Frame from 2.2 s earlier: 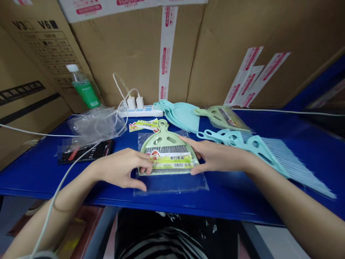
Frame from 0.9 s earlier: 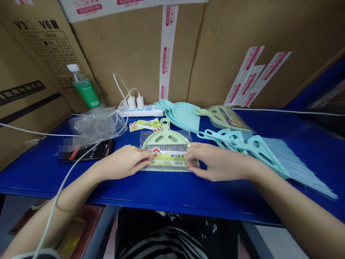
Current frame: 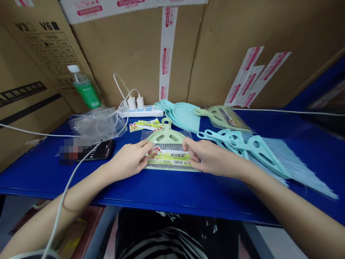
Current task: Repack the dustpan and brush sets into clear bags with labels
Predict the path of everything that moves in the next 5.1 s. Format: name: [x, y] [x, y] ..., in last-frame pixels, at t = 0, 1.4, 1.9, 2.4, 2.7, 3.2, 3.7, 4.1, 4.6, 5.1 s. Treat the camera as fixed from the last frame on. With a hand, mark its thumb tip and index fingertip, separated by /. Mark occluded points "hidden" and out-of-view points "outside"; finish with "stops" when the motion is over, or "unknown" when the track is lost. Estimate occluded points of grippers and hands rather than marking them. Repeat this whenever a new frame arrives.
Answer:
green dustpan and brush set in clear bag: [168, 150] [166, 147] [167, 147] [168, 147] [167, 147] [166, 146] [166, 146] [166, 145] [167, 148] [166, 142]
left hand: [143, 156]/[148, 157] [148, 156]/[164, 156] [140, 153]/[154, 158] [133, 149]/[142, 158] [140, 151]/[140, 159] [139, 152]/[141, 152] [138, 151]/[139, 152] [139, 148]/[139, 150] [147, 158]/[144, 160] [154, 169]/[152, 172]
right hand: [193, 159]/[188, 156] [179, 162]/[172, 163] [189, 160]/[187, 167] [187, 157]/[209, 167] [187, 156]/[196, 159] [189, 151]/[190, 151] [186, 148]/[189, 147] [188, 149]/[189, 146] [186, 142]/[190, 139] [185, 128]/[178, 127]

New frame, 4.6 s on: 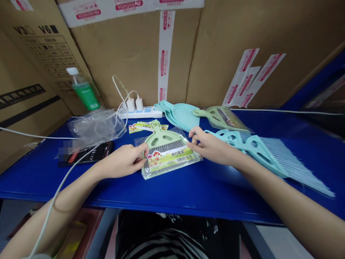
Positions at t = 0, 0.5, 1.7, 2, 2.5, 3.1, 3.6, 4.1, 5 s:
green dustpan and brush set in clear bag: [167, 150] [165, 144] hidden hidden hidden [225, 113] [229, 115] stops
light blue dustpan: [182, 116] [182, 116] [182, 116] [182, 116] [182, 116] [182, 116] [187, 116] [186, 117] [176, 164]
light blue hand brush: [273, 157] [273, 157] [273, 157] [273, 157] [273, 157] [273, 157] [275, 155] [275, 150] [215, 147]
left hand: [147, 159]/[143, 162] [153, 170]/[152, 174] [155, 169]/[162, 172] [155, 169]/[161, 173] [154, 168]/[160, 172] [165, 148]/[172, 142] [178, 124]/[182, 123] [180, 121]/[179, 125] [179, 188]/[181, 186]
right hand: [186, 142]/[189, 140] [184, 129]/[177, 128] unknown

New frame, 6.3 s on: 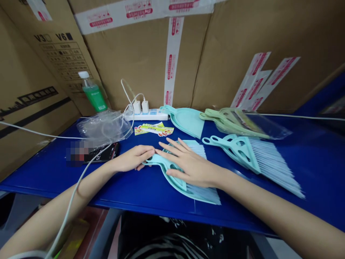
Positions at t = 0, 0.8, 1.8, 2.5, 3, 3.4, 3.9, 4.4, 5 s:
light blue dustpan: [184, 171] [183, 173] [179, 175] [176, 174] [178, 174] stops
light blue hand brush: [182, 169] [181, 172] [176, 174] [172, 172] [174, 172] stops
yellow-green paper label: hidden hidden [160, 132] [161, 131] [173, 136] [188, 150] [190, 168] [190, 172] [189, 173]
left hand: [158, 152]/[151, 162] [161, 158]/[159, 163] [157, 162]/[152, 167] [153, 162]/[151, 167] [154, 162]/[151, 167] stops

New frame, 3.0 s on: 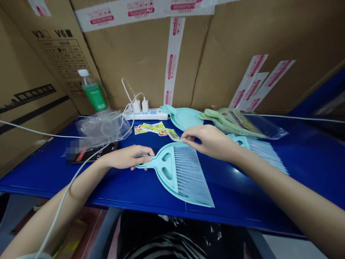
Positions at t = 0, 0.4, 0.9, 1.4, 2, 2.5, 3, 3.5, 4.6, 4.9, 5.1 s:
yellow-green paper label: [174, 135] [189, 149] [191, 167] [191, 170] stops
right hand: [183, 139]/[182, 145] [189, 157]/[190, 164] [187, 166]/[181, 155] [187, 184]/[177, 154] [187, 187]/[176, 153] [190, 187]/[175, 152] [191, 183]/[176, 151] [191, 179]/[176, 151] [212, 142]/[201, 139] [215, 143]/[203, 139] [216, 143]/[204, 140]

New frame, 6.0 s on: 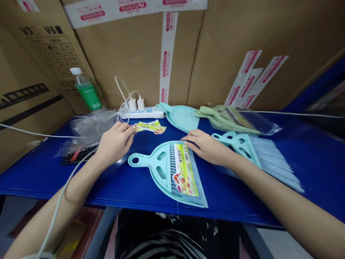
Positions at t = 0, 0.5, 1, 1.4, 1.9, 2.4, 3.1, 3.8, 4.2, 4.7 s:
light blue dustpan: [172, 171] [173, 171] [177, 166] [176, 165] [177, 163] [188, 148] [188, 144] [184, 152] [175, 153] [176, 151]
light blue hand brush: [169, 169] [170, 169] [173, 164] [173, 163] [173, 162] [184, 146] [184, 141] [179, 149] [171, 151] [173, 148]
yellow-green paper label: [185, 170] [186, 170] [191, 166] [191, 165] [191, 163] [202, 147] [203, 142] [195, 150] [187, 152] [189, 150]
clear plastic bag: [94, 129] [95, 130] [95, 130] [99, 132] [101, 132] [105, 135] [124, 143] [129, 144] [135, 150] [136, 158]
left hand: [133, 134]/[135, 136] [123, 138]/[127, 132] [119, 135]/[126, 131] [133, 145]/[141, 141] [135, 148]/[142, 145] [142, 154]/[149, 141] [147, 170]/[153, 174] [149, 164]/[156, 170] [154, 172]/[161, 181] [118, 140]/[118, 140]
right hand: [184, 142]/[179, 144] [184, 140]/[185, 147] [185, 136]/[184, 140] [185, 140]/[177, 133] [184, 148]/[178, 141] [196, 134]/[188, 125] [199, 130]/[192, 120] [191, 138]/[184, 130] [185, 140]/[179, 131] [187, 137]/[182, 128]

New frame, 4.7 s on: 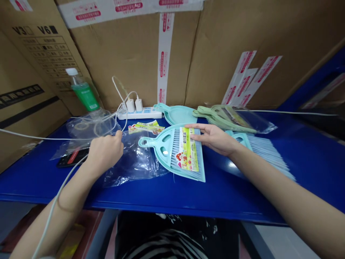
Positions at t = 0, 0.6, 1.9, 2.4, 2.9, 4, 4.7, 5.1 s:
light blue dustpan: [175, 151] [171, 159] [164, 163] [161, 163] [158, 162] [154, 161] stops
light blue hand brush: [172, 148] [168, 157] [161, 160] [158, 160] [155, 160] [150, 158] stops
yellow-green paper label: [188, 150] [185, 156] [174, 161] [172, 162] [170, 160] [167, 160] stops
clear plastic bag: [135, 159] [139, 161] [140, 164] [139, 164] [140, 163] [144, 163] stops
left hand: [116, 141]/[116, 141] [124, 145]/[129, 142] [124, 148]/[131, 144] [123, 147]/[130, 142] [122, 145]/[128, 142] [117, 144]/[124, 142] stops
right hand: [186, 137]/[180, 128] [182, 142]/[175, 132] [175, 144]/[172, 140] [174, 151]/[170, 143] [174, 144]/[169, 137] [170, 158]/[166, 145] stops

